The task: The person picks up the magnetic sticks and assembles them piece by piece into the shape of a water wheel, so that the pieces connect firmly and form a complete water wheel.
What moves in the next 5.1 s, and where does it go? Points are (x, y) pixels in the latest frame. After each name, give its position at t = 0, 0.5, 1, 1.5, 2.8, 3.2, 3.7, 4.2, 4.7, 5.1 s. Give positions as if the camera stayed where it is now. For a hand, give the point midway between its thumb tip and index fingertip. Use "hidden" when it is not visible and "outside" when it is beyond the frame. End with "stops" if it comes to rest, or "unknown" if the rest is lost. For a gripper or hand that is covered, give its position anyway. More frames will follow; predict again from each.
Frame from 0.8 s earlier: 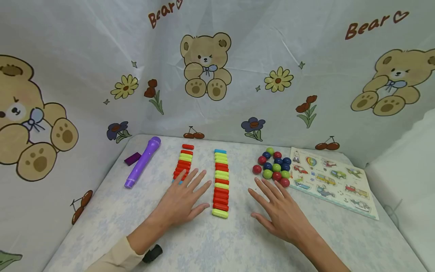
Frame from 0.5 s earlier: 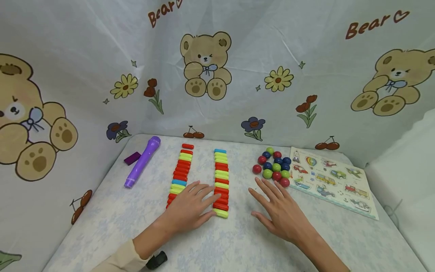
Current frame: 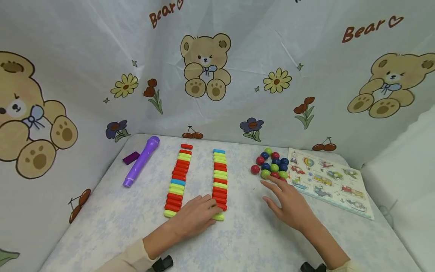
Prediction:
yellow-green magnetic stick: (219, 217) (219, 212) (222, 209) (205, 216) hidden hidden hidden hidden hidden hidden
red magnetic ball: (283, 180) (281, 185) (236, 209) (217, 219) (212, 232) (212, 231) (212, 231) (212, 231) (213, 229) (213, 225)
red magnetic stick: (222, 207) (222, 207) (220, 207) (218, 207) (216, 217) (210, 213) (209, 212) (204, 210) hidden hidden
red magnetic stick: (220, 201) (220, 201) (220, 201) (220, 201) (216, 201) (222, 205) (222, 217) (219, 217) (214, 213) (212, 209)
red magnetic stick: (220, 196) (220, 196) (220, 196) (220, 196) (220, 196) (220, 196) (220, 196) (220, 196) (223, 201) (226, 211)
left hand: (222, 220) (222, 215) (225, 213) (208, 218) (217, 238) (216, 237) (215, 237) (215, 238) (217, 234) (216, 230)
right hand: (266, 192) (283, 187) (239, 212) (226, 210) (220, 208) (227, 208) (227, 220) (225, 207) (227, 204) (229, 214)

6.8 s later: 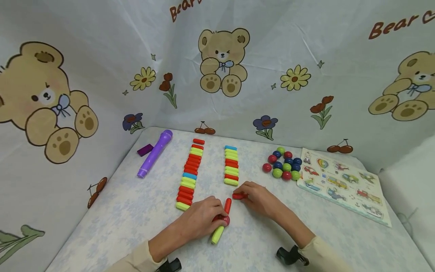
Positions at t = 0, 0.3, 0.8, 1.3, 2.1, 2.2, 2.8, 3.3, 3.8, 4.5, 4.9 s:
yellow-green magnetic stick: (217, 235) (220, 235) (223, 233) (225, 233) (231, 230) (231, 230) (233, 230) (232, 230) (230, 232) (227, 232) (223, 232)
red magnetic stick: (228, 206) (225, 205) (225, 202) (225, 201) hidden hidden hidden hidden hidden (222, 196) (226, 200)
red magnetic stick: (239, 196) (240, 204) (235, 209) (235, 207) (231, 203) (230, 202) (230, 202) (231, 202) (232, 203) (234, 203) (236, 207)
yellow-green magnetic stick: (231, 182) (231, 182) (231, 182) (231, 182) (242, 192) (244, 194) (241, 210) (239, 213) (240, 215) (240, 217) (239, 222)
green magnetic ball: (277, 173) (277, 173) (277, 173) (277, 173) (277, 173) (277, 173) (277, 173) (277, 173) (277, 172) (274, 177) (255, 184)
right hand: (240, 199) (242, 207) (237, 212) (238, 195) (244, 196) (245, 197) (243, 214) (242, 213) (272, 172) (274, 177) (257, 185)

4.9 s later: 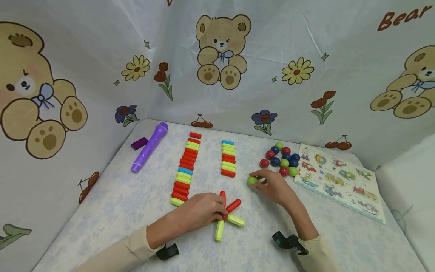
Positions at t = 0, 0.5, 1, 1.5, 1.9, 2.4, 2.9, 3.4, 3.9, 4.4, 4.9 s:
yellow-green magnetic stick: (220, 230) (215, 230) (216, 230) (219, 231) (221, 231) (223, 231) (224, 232) (224, 231) (226, 231) (230, 231) (232, 230)
green magnetic ball: (252, 181) (232, 188) (231, 190) (227, 189) (223, 188) (222, 187) (221, 188) (220, 187) (220, 187) (216, 189) (214, 187)
red magnetic ball: (283, 172) (283, 172) (283, 172) (283, 172) (282, 172) (270, 172) (247, 188) (241, 193) (240, 193) (235, 190) (233, 189)
red magnetic ball: (264, 163) (264, 163) (264, 163) (264, 163) (264, 163) (264, 163) (264, 163) (264, 163) (264, 163) (264, 164) (259, 176)
right hand: (254, 181) (236, 190) (235, 191) (273, 169) (284, 171) (274, 174) (250, 189) (244, 195) (246, 192) (266, 168) (260, 178)

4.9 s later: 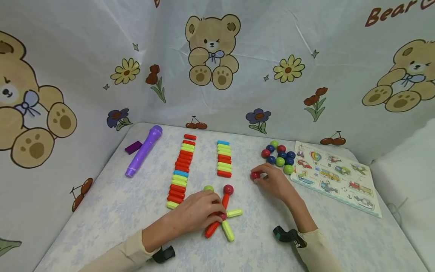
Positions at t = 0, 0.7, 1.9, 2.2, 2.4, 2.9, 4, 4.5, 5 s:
yellow-green magnetic stick: (228, 231) (231, 226) (232, 224) (234, 221) (234, 221) (236, 217) (236, 213) (236, 208) (234, 205)
red magnetic stick: (212, 230) (215, 228) (217, 228) (220, 229) (221, 229) (224, 229) (229, 226) stops
red magnetic stick: (226, 202) (222, 198) (221, 197) (218, 196) (218, 195) hidden hidden hidden hidden
yellow-green magnetic stick: (234, 213) (233, 207) (232, 203) (230, 201) (229, 201) (227, 199) (223, 197) stops
red magnetic ball: (228, 190) (222, 185) (219, 186) (215, 186) (214, 186) (208, 187) (203, 191) stops
red magnetic ball: (255, 175) (244, 194) (240, 194) (236, 192) (235, 191) (231, 188) (223, 185) stops
green magnetic ball: (288, 169) (288, 169) (288, 169) (288, 169) (287, 168) (285, 173) (254, 201) (249, 205) (244, 199)
right hand: (256, 178) (246, 195) (243, 196) (263, 171) (281, 165) (283, 172) (253, 203) (247, 208) (243, 200)

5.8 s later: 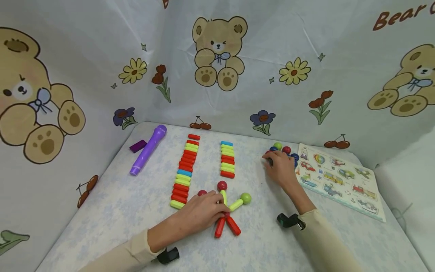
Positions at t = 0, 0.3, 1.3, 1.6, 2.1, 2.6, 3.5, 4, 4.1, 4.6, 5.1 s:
yellow-green magnetic stick: (236, 205) (234, 203) (232, 200) (232, 200) (228, 199) (224, 198) (219, 195) stops
red magnetic stick: (233, 226) (236, 223) (239, 218) (239, 219) (238, 215) (237, 210) (235, 207) stops
red magnetic stick: (220, 228) (223, 229) (228, 228) (228, 227) (231, 227) (234, 225) (235, 221) (236, 220) stops
red magnetic stick: hidden hidden (216, 225) (216, 225) (217, 226) (221, 228) (223, 228) (224, 229) (224, 228) (227, 227) (228, 228)
green magnetic ball: hidden hidden (205, 237) (206, 237) (210, 243) (217, 246) (223, 247) (225, 247) (226, 246) (231, 245) (232, 245)
red magnetic ball: (202, 193) (200, 195) hidden hidden hidden hidden (199, 235) (200, 236) (201, 236) (204, 237) (206, 238)
red magnetic ball: (222, 186) (217, 187) (212, 188) (211, 188) (205, 189) hidden hidden hidden hidden hidden hidden
green magnetic ball: (245, 198) (243, 194) (239, 190) (238, 190) (232, 189) (224, 188) (215, 187) stops
dark blue magnetic ball: (270, 161) (274, 163) (255, 218) (253, 224) (253, 215) (250, 207) (246, 201) (244, 198) stops
green magnetic ball: (285, 164) (285, 164) (285, 164) (285, 164) (285, 164) (285, 164) (285, 164) (284, 164) (284, 164) (274, 181) (254, 224)
right hand: (267, 162) (274, 163) (255, 221) (253, 227) (253, 219) (251, 212) (235, 174) (275, 161) (282, 164) (274, 182) (254, 226)

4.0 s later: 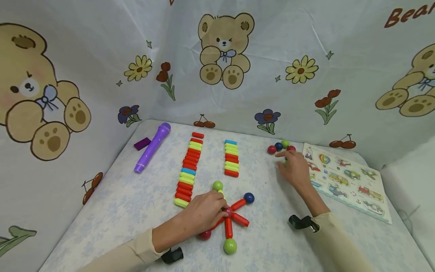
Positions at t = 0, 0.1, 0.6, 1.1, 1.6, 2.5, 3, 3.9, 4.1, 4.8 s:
yellow-green magnetic stick: (221, 193) (221, 193) (220, 192) (221, 193) (229, 205) stops
red magnetic stick: (228, 228) (229, 228) (231, 227) (233, 227) (236, 232) stops
green magnetic ball: (230, 246) (231, 246) (235, 245) (237, 245) (242, 251) stops
red magnetic ball: (205, 235) (205, 235) (208, 236) (210, 237) (213, 242) stops
green magnetic ball: (217, 186) (218, 185) (219, 186) (219, 188) (230, 194) stops
green magnetic ball: (290, 164) (289, 164) (279, 181) (259, 224) (262, 228) stops
yellow-green magnetic stick: (181, 202) (181, 202) (181, 202) (181, 202) (182, 203) (184, 204) (230, 189) (239, 195) (238, 195) (242, 197)
left hand: (229, 215) (230, 215) (229, 215) (231, 215) (220, 203) (188, 207) (233, 193) (241, 198) (237, 194) (186, 202)
right hand: (279, 161) (286, 164) (279, 181) (258, 226) (259, 214) (251, 196) (251, 197) (250, 200) (251, 201) (257, 206)

